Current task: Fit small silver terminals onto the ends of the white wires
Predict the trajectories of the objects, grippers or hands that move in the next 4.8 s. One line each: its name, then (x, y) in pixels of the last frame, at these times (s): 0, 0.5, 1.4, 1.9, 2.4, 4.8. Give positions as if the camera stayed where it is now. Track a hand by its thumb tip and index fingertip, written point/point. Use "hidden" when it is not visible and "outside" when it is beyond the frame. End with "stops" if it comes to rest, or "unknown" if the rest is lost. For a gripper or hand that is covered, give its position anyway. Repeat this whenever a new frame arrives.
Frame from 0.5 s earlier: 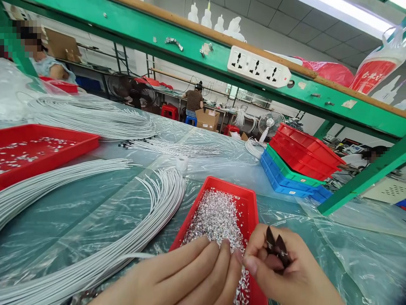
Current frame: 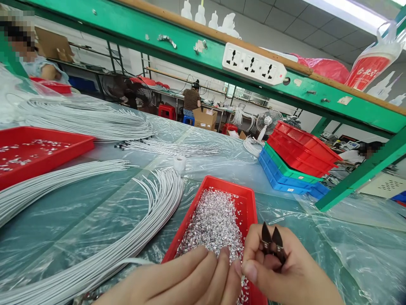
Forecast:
black thread snips: (273, 243) (278, 233) (285, 265) (285, 241) (285, 224) hidden
white wire: (140, 261) (239, 263) (207, 241) (227, 237) (211, 208) hidden
right hand: (243, 268)/(250, 269) (240, 243)/(241, 250) (238, 235)/(233, 240) unknown

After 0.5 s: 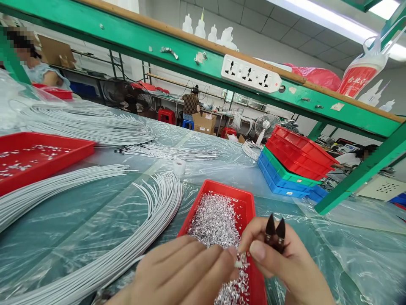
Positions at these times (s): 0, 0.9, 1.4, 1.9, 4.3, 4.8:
black thread snips: (275, 235) (282, 264) (282, 242) (282, 226) hidden (268, 236)
white wire: (239, 264) (208, 244) (227, 239) (211, 211) hidden hidden
left hand: (219, 264)/(230, 254) (224, 235)/(231, 254) (216, 244)/(228, 242) (209, 210)/(220, 225) (170, 230)/(169, 225) (204, 199)/(199, 213)
right hand: (239, 245)/(240, 252) (237, 238)/(232, 242) unknown

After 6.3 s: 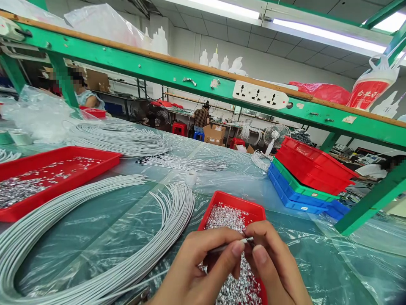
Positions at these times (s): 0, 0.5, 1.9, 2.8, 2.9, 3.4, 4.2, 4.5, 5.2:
black thread snips: (253, 240) (248, 243) (287, 265) (269, 261) (271, 259) (270, 247) (262, 251) (259, 250) (296, 246)
white wire: (242, 241) (243, 241) (241, 238) (238, 242) (239, 244) (241, 255) (236, 256) (235, 261) (237, 237)
left hand: (247, 243)/(253, 265) (234, 244)/(244, 245) (227, 240)/(236, 241) (221, 243)/(235, 247) (224, 241)/(238, 245) (237, 247)/(242, 264) (226, 247)/(235, 260) (227, 252)/(235, 264) (230, 235)/(236, 244)

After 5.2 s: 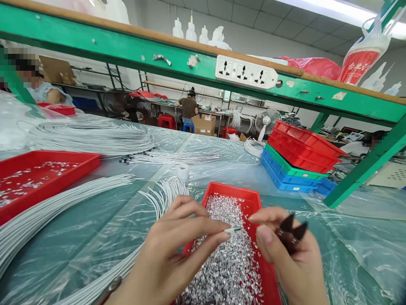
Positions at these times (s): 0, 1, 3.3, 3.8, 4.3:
black thread snips: (291, 233) (280, 256) (237, 203) (239, 199) (246, 197)
white wire: hidden hidden (165, 271) (165, 271) (186, 234)
left hand: (222, 229)/(228, 238) (228, 235)/(234, 256) unknown
right hand: (248, 224)/(246, 224) (246, 234)/(241, 243) (224, 202)/(230, 208) (227, 198)/(233, 207) (237, 195)/(237, 199)

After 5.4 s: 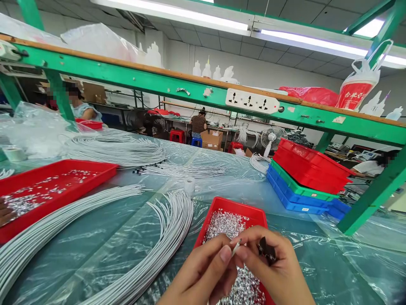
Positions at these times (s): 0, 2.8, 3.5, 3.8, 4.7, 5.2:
black thread snips: (267, 251) (240, 228) (274, 288) (271, 277) (264, 257) (256, 249)
white wire: (235, 248) hidden (227, 267) (230, 261) (231, 266) (232, 271)
right hand: (231, 247)/(229, 250) (242, 231)/(230, 228) (236, 272)/(230, 263) unknown

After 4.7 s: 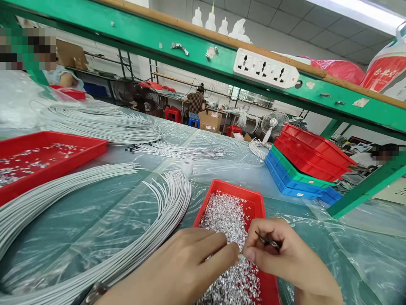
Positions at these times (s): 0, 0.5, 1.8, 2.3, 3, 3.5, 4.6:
black thread snips: (271, 243) (264, 236) (272, 244) (271, 246) (278, 250) (281, 233) (237, 225)
white wire: (240, 256) (241, 263) (244, 269) (243, 265) (241, 256) (236, 243) (232, 226)
left hand: (221, 246)/(237, 261) (224, 252)/(239, 268) (236, 260)/(242, 274) (237, 254)/(244, 268) (232, 250)/(240, 259) (229, 238)/(235, 248) (225, 243)/(231, 238)
right hand: (241, 253)/(252, 259) (237, 274)/(255, 263) (244, 271)/(245, 274) (240, 266)/(250, 269) (247, 256)/(247, 262) (247, 240)/(250, 240) (237, 227)/(228, 239)

